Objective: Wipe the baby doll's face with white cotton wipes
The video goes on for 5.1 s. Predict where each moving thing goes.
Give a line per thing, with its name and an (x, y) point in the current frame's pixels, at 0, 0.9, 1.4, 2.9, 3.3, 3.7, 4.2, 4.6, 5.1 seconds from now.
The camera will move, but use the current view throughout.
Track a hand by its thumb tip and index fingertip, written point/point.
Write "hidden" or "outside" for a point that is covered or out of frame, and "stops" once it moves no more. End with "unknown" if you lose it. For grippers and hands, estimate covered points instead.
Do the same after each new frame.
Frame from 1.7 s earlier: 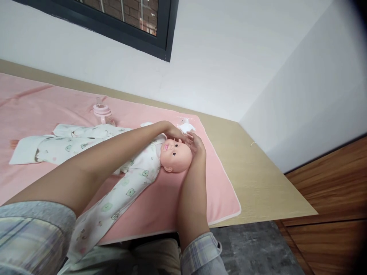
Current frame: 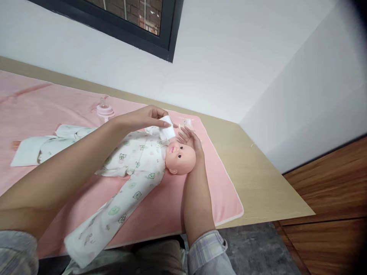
white cotton wipe: (167, 128) (166, 151) (166, 150) (172, 142) (173, 141) (175, 147) (175, 145) (171, 143) (169, 149)
left hand: (171, 127)/(169, 129) (168, 151)/(167, 152) (167, 150)/(166, 150) (168, 143)/(173, 143) (167, 142)/(173, 142) (168, 148)/(177, 147) (169, 146)/(174, 148) (166, 144)/(171, 145) (166, 152)/(167, 151)
right hand: (190, 130)/(185, 128) (184, 132)/(181, 131) stops

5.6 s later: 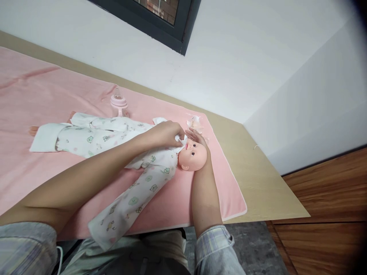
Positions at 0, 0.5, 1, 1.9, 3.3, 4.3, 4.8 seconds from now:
white cotton wipe: (181, 141) (184, 140) (187, 134) (189, 132) (198, 121) (196, 125) (196, 125)
left hand: (178, 144)/(180, 145) (181, 141)/(185, 141) (183, 138)/(187, 139) (185, 138)/(187, 138) (145, 92)/(147, 92) unknown
right hand: (194, 130)/(190, 128) (193, 131)/(190, 128) (194, 130)/(190, 128) (197, 128)/(194, 127) (200, 128)/(202, 121) (207, 130)/(204, 130) (202, 136)/(209, 132)

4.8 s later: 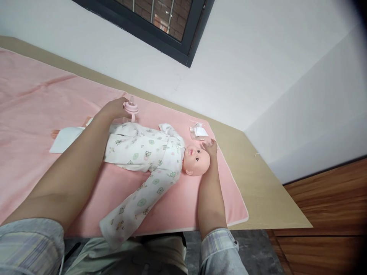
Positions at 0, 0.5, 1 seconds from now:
pink baby bottle: (130, 111) (142, 99) (173, 121)
clear bottle cap: (206, 142) (207, 132) (210, 110)
left hand: (140, 118)/(129, 104) (151, 107)/(144, 90) (170, 128)/(178, 110)

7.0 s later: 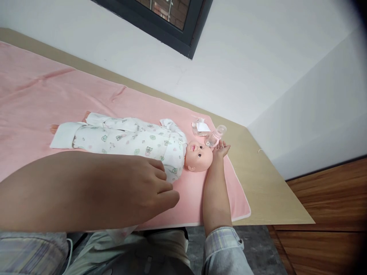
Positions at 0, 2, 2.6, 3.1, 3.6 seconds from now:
pink baby bottle: (214, 138) (214, 138) (215, 138) (214, 137) (219, 130)
clear bottle cap: (221, 131) (221, 131) (222, 130) (221, 130) (228, 122)
left hand: (147, 204)/(144, 214) (139, 193)/(149, 208) (137, 197)/(147, 201) (134, 209)/(138, 217) (171, 167)/(175, 165)
right hand: (229, 146)/(223, 142) (230, 145)/(223, 141) (220, 132)/(225, 130) (214, 132)/(224, 128) (220, 123)/(231, 119)

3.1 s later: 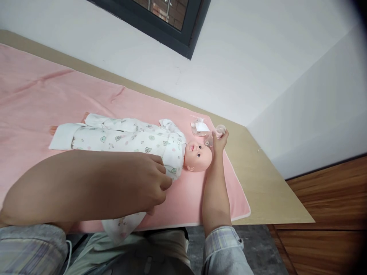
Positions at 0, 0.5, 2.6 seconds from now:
pink baby bottle: (213, 137) (218, 130) (140, 109)
clear bottle cap: (220, 131) (227, 122) (143, 100)
left hand: (134, 209)/(139, 217) (170, 167)/(175, 165) (142, 115)/(141, 105)
right hand: (214, 132)/(223, 128) (219, 123)/(229, 119) (205, 142)/(213, 138)

